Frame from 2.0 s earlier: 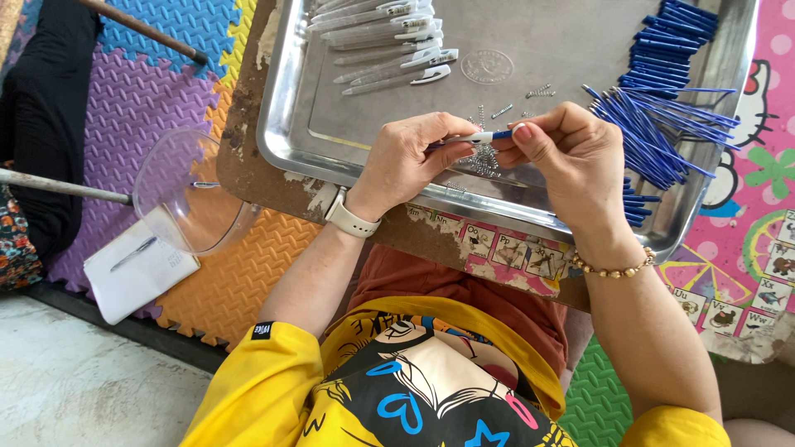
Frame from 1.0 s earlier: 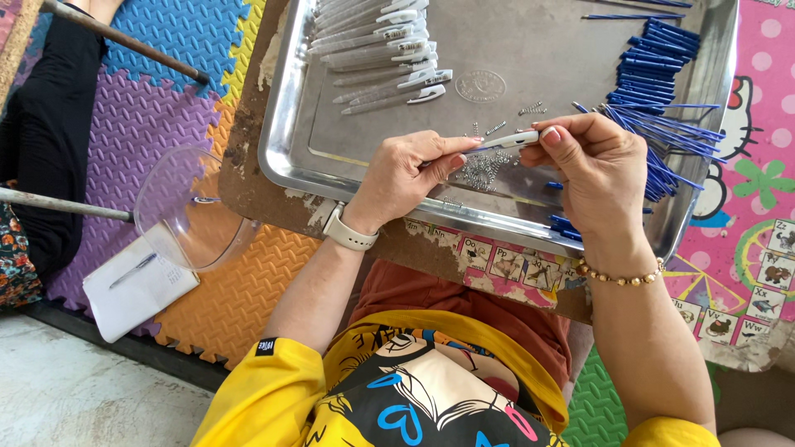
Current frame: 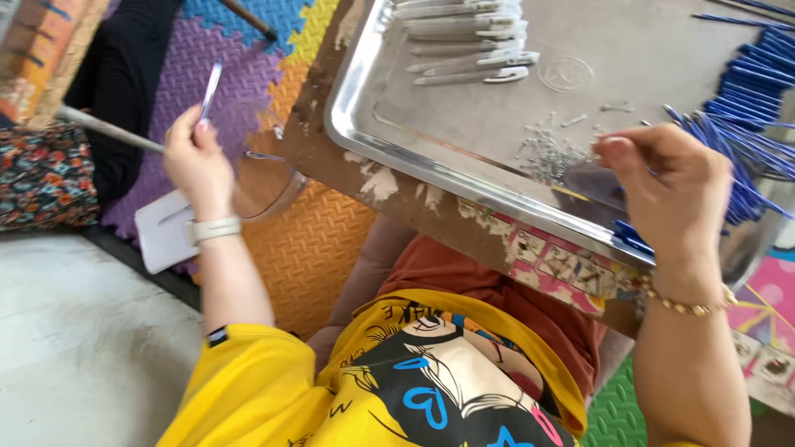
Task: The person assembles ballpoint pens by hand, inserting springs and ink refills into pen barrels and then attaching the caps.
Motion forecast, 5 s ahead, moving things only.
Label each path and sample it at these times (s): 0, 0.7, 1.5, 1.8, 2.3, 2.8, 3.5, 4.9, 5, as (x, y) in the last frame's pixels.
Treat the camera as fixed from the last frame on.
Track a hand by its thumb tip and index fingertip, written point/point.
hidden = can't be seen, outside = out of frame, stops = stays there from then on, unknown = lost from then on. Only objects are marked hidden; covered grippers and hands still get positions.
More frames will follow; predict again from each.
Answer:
white and clear pen with blue insert: (210, 94) (264, 143) stops
clear pen barrel with white clip: (472, 77) (482, 82) (546, 144) (545, 143) (541, 148) (542, 149) (526, 122) (548, 165) (539, 171)
left hand: (200, 128)/(198, 107) (481, 92)/(475, 72) (534, 142)/(544, 140) (532, 140)/(546, 138) (529, 145)/(542, 143) (530, 149)/(544, 146) (514, 130)/(529, 124) (534, 157)/(547, 157) (536, 159)/(550, 158)
right hand: (608, 136)/(607, 140) (522, 192)/(522, 189) (596, 155)/(600, 142) (591, 160)/(592, 148) (592, 163)/(595, 150) (597, 161)/(605, 142) (695, 158)/(709, 156) (592, 172)/(590, 129) (588, 179)/(588, 108)

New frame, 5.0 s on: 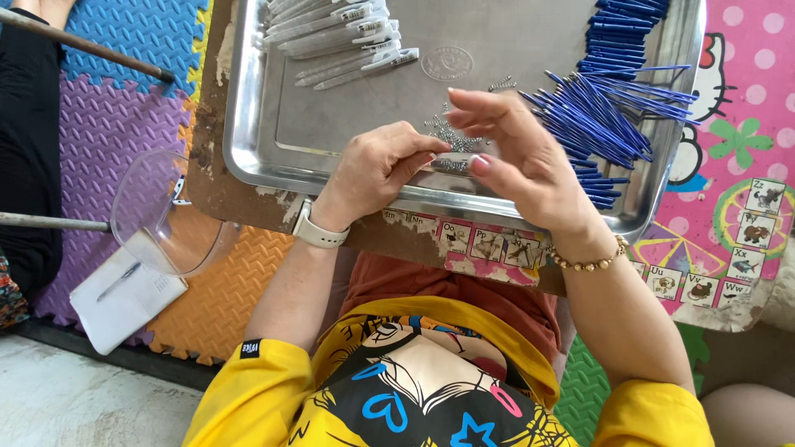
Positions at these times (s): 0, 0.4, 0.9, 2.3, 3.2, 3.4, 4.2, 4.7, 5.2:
clear pen barrel with white clip: (437, 163) (429, 137) (431, 143) (431, 138) (440, 141) (439, 139) (411, 115) (151, 211) (193, 228)
thin blue ink refill: (498, 146) (468, 131) hidden hidden hidden hidden hidden hidden hidden
blue pen plunger cap: hidden (549, 163) (505, 142) (480, 128) hidden hidden hidden hidden hidden
left hand: (433, 152)/(446, 147) (418, 138)/(434, 132) (422, 144)/(438, 138) (420, 143)/(436, 138) (430, 146)/(440, 137) (430, 146)/(442, 137) (393, 139)/(409, 124) (150, 221)/(145, 210) (252, 76)/(255, 70)
right hand: (471, 164)/(456, 95) (540, 166)/(545, 153) (501, 142)/(491, 133) (487, 126)/(496, 128) (477, 126)/(482, 127) (476, 124)/(480, 121) (494, 122)/(495, 116) (585, 73)/(586, 79) (514, 119)/(511, 100)

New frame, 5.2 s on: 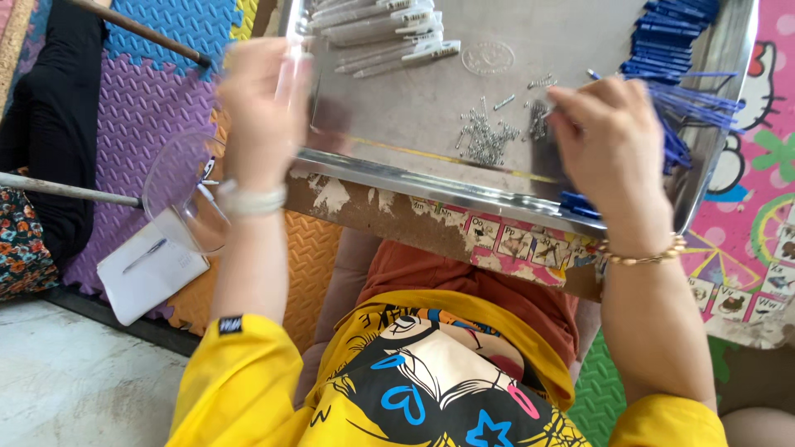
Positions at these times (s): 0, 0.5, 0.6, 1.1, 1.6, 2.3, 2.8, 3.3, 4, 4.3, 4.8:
clear pen barrel with white clip: (407, 61) (423, 80) (440, 94) (460, 110) (462, 118) (461, 118) (466, 119) (466, 120) (461, 120) (462, 120) (467, 126)
clear pen barrel with white clip: (388, 50) (411, 70) (400, 79) (401, 87) stops
left hand: (301, 53)/(302, 47) (429, 80)/(419, 75) (456, 101)/(456, 98) (475, 109)/(477, 103) (479, 115)/(480, 109) (477, 120)/(479, 116) (479, 121)/(481, 115) (480, 123)/(482, 118) (475, 118)/(479, 113) (479, 118)/(480, 111) (482, 123)/(486, 118)
right hand: (553, 113)/(552, 93) (537, 131)/(543, 126) (532, 134)/(541, 126) (527, 125)/(506, 96) (551, 112)/(549, 105) (542, 153)/(550, 151) (547, 146)/(550, 139) (544, 138)/(549, 134) (541, 162)/(546, 149) (543, 141)/(540, 116) (540, 137)/(539, 124)

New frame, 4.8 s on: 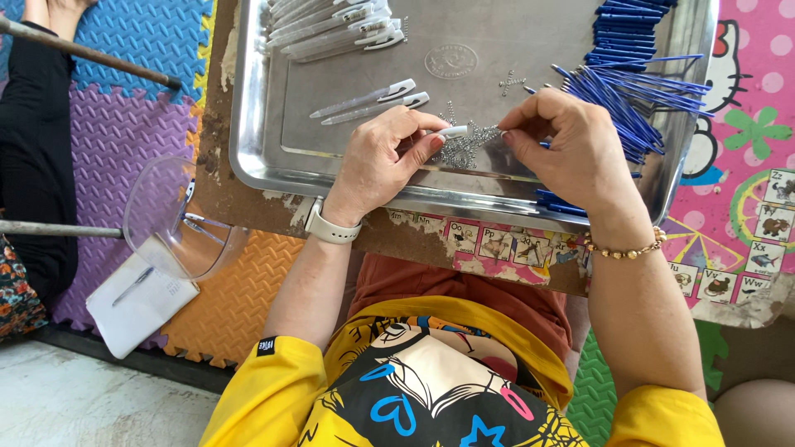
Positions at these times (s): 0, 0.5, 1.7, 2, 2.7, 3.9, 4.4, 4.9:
clear pen barrel with white clip: (430, 137) (431, 136) (427, 137) (430, 138) (428, 138) (422, 149) (424, 149) (384, 126)
thin blue ink refill: hidden hidden hidden (607, 115) (515, 143) (471, 144) hidden hidden
left hand: (446, 132)/(449, 126) (445, 134)/(450, 128) (433, 146)/(446, 133) (442, 142)/(449, 133) (440, 141)/(447, 129) (446, 149)/(454, 139) (448, 154)/(458, 138) (395, 136)/(399, 113)
right hand: (508, 139)/(504, 126) (512, 133)/(497, 110) (571, 92)/(578, 91) (580, 115)/(590, 108) (506, 143)/(497, 138) (474, 163)/(459, 107) (459, 192)/(446, 111) (570, 145)/(572, 138)

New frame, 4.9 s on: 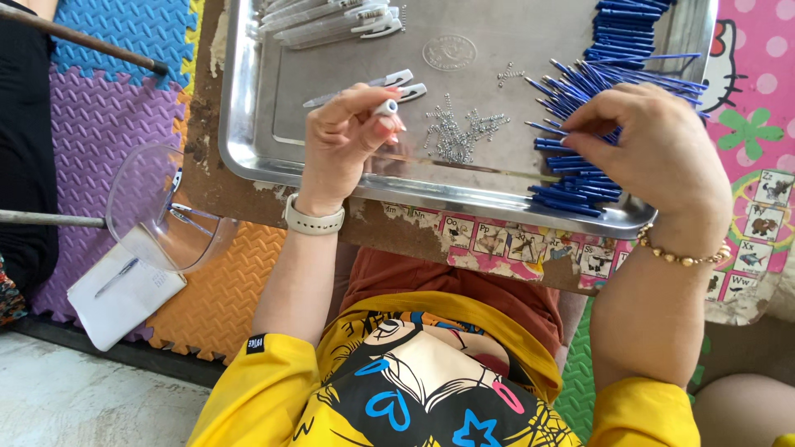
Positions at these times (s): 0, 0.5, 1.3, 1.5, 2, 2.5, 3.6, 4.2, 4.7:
clear pen barrel with white clip: (380, 115) (420, 142) (419, 141) (414, 134) (426, 135) (429, 136) (458, 118) (124, 189) (168, 216)
blue pen plunger cap: hidden (557, 138) (483, 136) (473, 121) (476, 120) hidden (508, 101) hidden hidden
left hand: (391, 126)/(395, 102) (445, 151)/(456, 131) (449, 145)/(452, 128) (447, 140)/(443, 121) (438, 141)/(449, 121) (447, 142)/(457, 114) (432, 137)/(447, 119) (135, 212)/(118, 195) (271, 85)/(276, 85)
right hand: (567, 139)/(570, 131) (555, 136)/(555, 134) (469, 142)/(471, 129) (493, 117)/(470, 109) (485, 116)/(486, 106) (465, 122)/(468, 116) (516, 93)/(518, 96) (534, 84)/(544, 84) (540, 77)/(556, 83)

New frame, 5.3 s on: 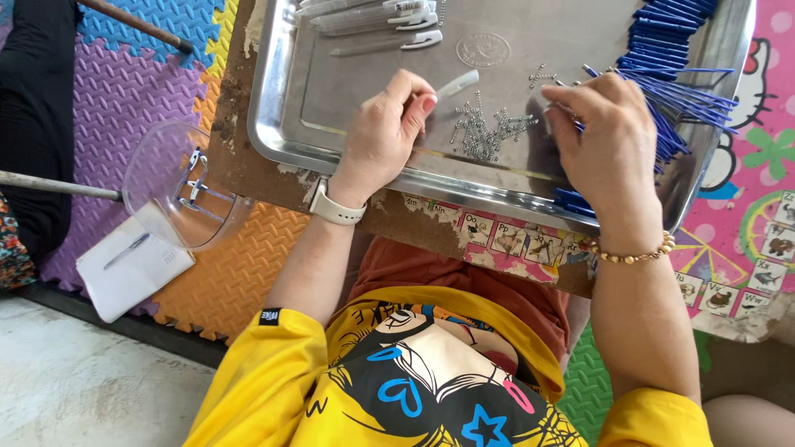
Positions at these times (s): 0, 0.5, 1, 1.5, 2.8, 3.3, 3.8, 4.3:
clear pen barrel with white clip: (435, 97) (448, 121) (454, 128) (454, 139) (451, 129) (453, 135) (454, 143) (437, 116)
thin blue ink refill: hidden hidden hidden hidden (538, 140) (528, 138) (504, 144) hidden
small metal spring: hidden (518, 131) (510, 134) (500, 139) hidden hidden hidden hidden
left hand: (433, 98)/(428, 103) (456, 129)/(444, 126) (461, 136)/(450, 132) (464, 145)/(454, 140) (457, 137)/(450, 134) (461, 141)/(454, 139) (457, 154)/(460, 144) (438, 128)/(442, 123)
right hand: (548, 106)/(549, 89) (531, 132)/(533, 123) (519, 136)/(518, 126) (500, 141)/(501, 132) (523, 134)/(521, 131) (515, 133)/(512, 129) (543, 145)/(540, 110) (563, 192)/(574, 187)

